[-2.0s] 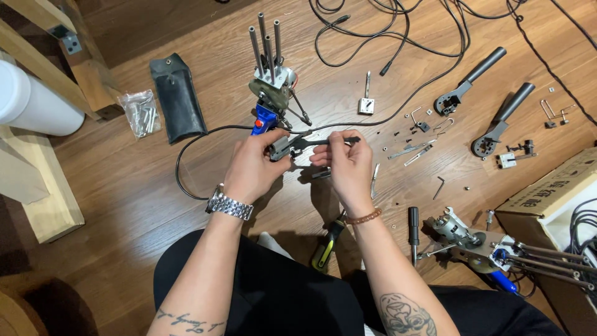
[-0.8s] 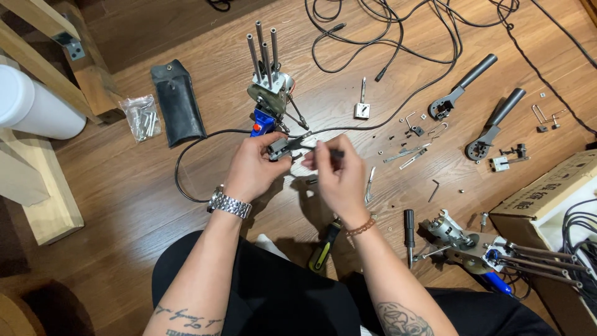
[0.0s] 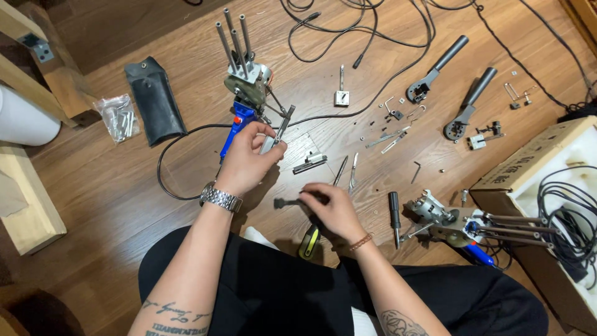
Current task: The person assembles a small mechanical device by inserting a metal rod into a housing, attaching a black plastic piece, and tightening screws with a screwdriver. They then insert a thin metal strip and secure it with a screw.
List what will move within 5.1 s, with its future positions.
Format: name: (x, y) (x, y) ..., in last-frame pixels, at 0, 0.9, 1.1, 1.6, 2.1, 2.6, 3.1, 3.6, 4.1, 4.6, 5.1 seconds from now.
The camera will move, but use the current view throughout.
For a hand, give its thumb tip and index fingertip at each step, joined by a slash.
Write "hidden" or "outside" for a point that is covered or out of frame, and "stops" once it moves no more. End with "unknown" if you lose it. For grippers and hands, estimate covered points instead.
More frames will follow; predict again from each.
silver metal housing block with rod: (271, 143) (331, 174) (333, 175) (332, 175) (331, 177) (329, 172) (332, 171) stops
small flat black wrench: (293, 202) (307, 209) stops
thin metal strip: (354, 172) (356, 158) (348, 151) (341, 154) (353, 150) (338, 148) (331, 148) (326, 151) (323, 150) stops
left hand: (282, 149)/(274, 139) (326, 157)/(336, 154) (330, 162)/(338, 155) (338, 170)/(338, 154) (336, 164)/(339, 154) (330, 163)/(334, 154) (329, 161)/(331, 146) (329, 154)/(332, 146) (319, 146)/(323, 144) (325, 147)/(326, 144) (321, 145)/(329, 149)
right hand: (300, 194)/(301, 188) (359, 154)/(357, 153) (350, 150)/(347, 148) (344, 150)/(347, 144) (356, 150)/(348, 143) (346, 159)/(342, 141) (341, 161)/(343, 152) (334, 165)/(343, 158) (337, 179)/(350, 162) (341, 184)/(347, 175) (340, 185)/(346, 174)

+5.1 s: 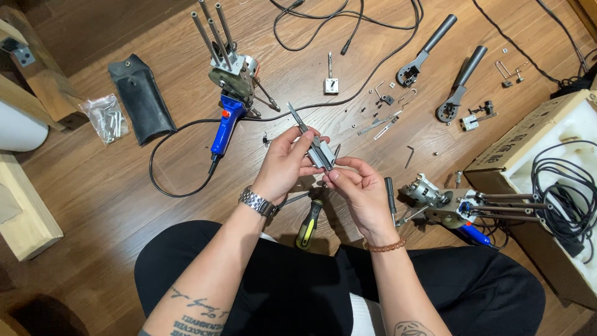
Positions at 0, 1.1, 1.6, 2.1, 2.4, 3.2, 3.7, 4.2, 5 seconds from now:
silver metal housing block with rod: (321, 155) (318, 154) (336, 158) (347, 167) (346, 169) (341, 164) (343, 158) stops
thin metal strip: (310, 137) (308, 136) (327, 139) (342, 148) (347, 151) (355, 196) stops
tiny metal washer: hidden hidden (372, 197) (366, 164) (351, 153) (358, 195) (351, 172) stops
left hand: (310, 133)/(318, 136) (309, 133)/(317, 139) (329, 137)/(336, 141) (342, 146)/(350, 149) (342, 150)/(349, 148) (336, 149)/(343, 144) (335, 143)/(340, 139) (338, 144)/(344, 139) (340, 143)/(345, 140)
right hand: (331, 172)/(337, 160) (389, 176)/(389, 170) (373, 199)/(372, 195) (370, 169)/(363, 161) (352, 154)/(350, 150) (357, 195)/(356, 194) (353, 175)/(355, 167) stops

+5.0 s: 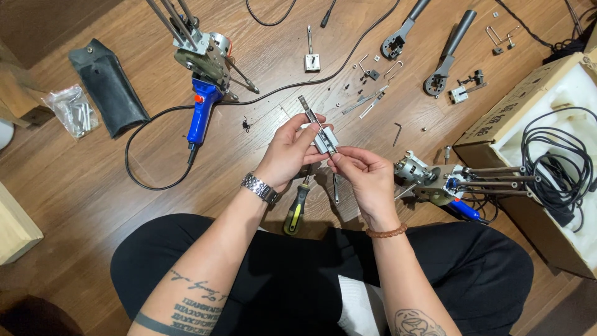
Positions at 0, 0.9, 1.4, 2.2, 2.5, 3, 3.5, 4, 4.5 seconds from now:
silver metal housing block with rod: (325, 140) (327, 141) (326, 139) (326, 139) (327, 141) (327, 141) (326, 141) (322, 137) (311, 127)
tiny metal nut: hidden hidden (352, 150) (343, 146) (334, 153) (333, 154) (332, 153) hidden hidden
left hand: (316, 124)/(323, 120) (317, 127)/(326, 121) (316, 125)/(325, 119) (316, 125)/(324, 121) (317, 126)/(326, 121) (318, 127)/(326, 122) (318, 127)/(326, 122) (312, 122)/(321, 117) (298, 111)/(307, 107)
right hand: (333, 156)/(337, 148) (378, 145)/(379, 137) (352, 153)/(352, 150) (346, 151)/(348, 140) (335, 159)/(333, 151) (337, 161)/(331, 154) (337, 159)/(331, 152) (346, 153)/(345, 143) (294, 178)/(295, 173)

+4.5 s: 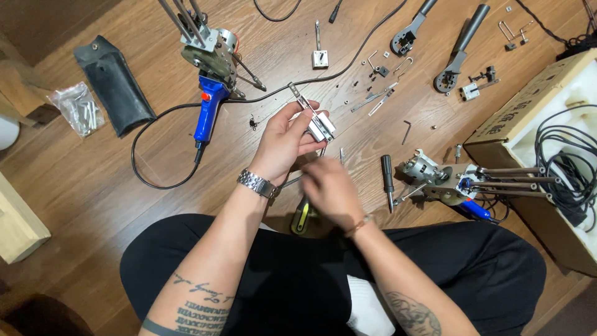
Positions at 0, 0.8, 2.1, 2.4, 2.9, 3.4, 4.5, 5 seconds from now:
black-handled nut driver: (387, 178) (375, 169) (361, 141) (353, 141) (339, 132) (342, 139) stops
left hand: (308, 111)/(317, 106) (325, 122)/(323, 111) (330, 138)/(320, 112) (330, 140)/(321, 112) (326, 129)/(320, 113) stops
right hand: (302, 179)/(303, 174) (373, 158)/(371, 147) (381, 135)/(392, 123) (360, 131)/(373, 122) (351, 130)/(349, 106) (340, 137)/(341, 114) (355, 135)/(343, 108) (338, 142)/(341, 115)

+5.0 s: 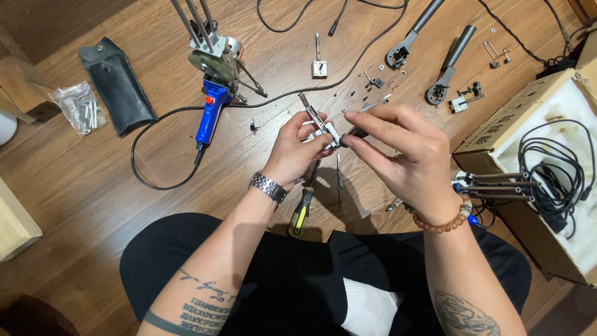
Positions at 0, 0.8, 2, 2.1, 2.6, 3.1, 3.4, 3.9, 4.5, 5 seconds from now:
right hand: (346, 141)/(350, 116) (347, 140)/(348, 114) (363, 135)/(356, 113) (349, 141)/(355, 113) (358, 140)/(346, 117) (347, 139)/(347, 119) (345, 144)/(348, 119) (355, 136)/(355, 112) (356, 137)/(351, 113) (346, 141)/(346, 118)

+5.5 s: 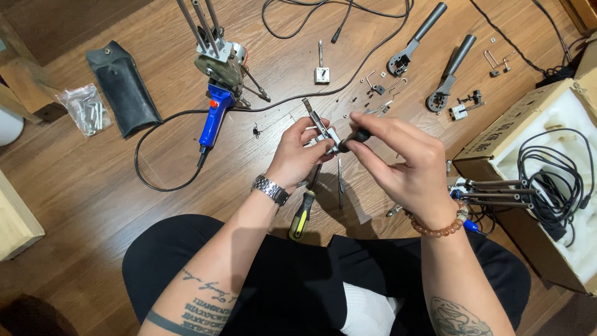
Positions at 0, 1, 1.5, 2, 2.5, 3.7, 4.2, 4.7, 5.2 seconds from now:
silver metal housing block with rod: (328, 139) (328, 139) (329, 138) (327, 128) (312, 134) (319, 144) (310, 141) stops
black-handled nut driver: (355, 137) (356, 138) (355, 139) (392, 148) (368, 165) (350, 164) (333, 161) (338, 164) (347, 163)
left hand: (332, 140)/(329, 126) (332, 141)/(329, 125) (332, 142)/(330, 127) (325, 125)/(331, 108) (309, 113)/(334, 134) (319, 127)/(333, 151) (306, 125)/(321, 145) stops
right hand: (349, 146)/(353, 120) (350, 146)/(353, 123) (350, 149)/(348, 126) (402, 161)/(427, 159) (363, 173)/(358, 156) (345, 176)/(350, 166) (334, 170)/(353, 174) (335, 167)/(330, 172) (343, 163)/(334, 168)

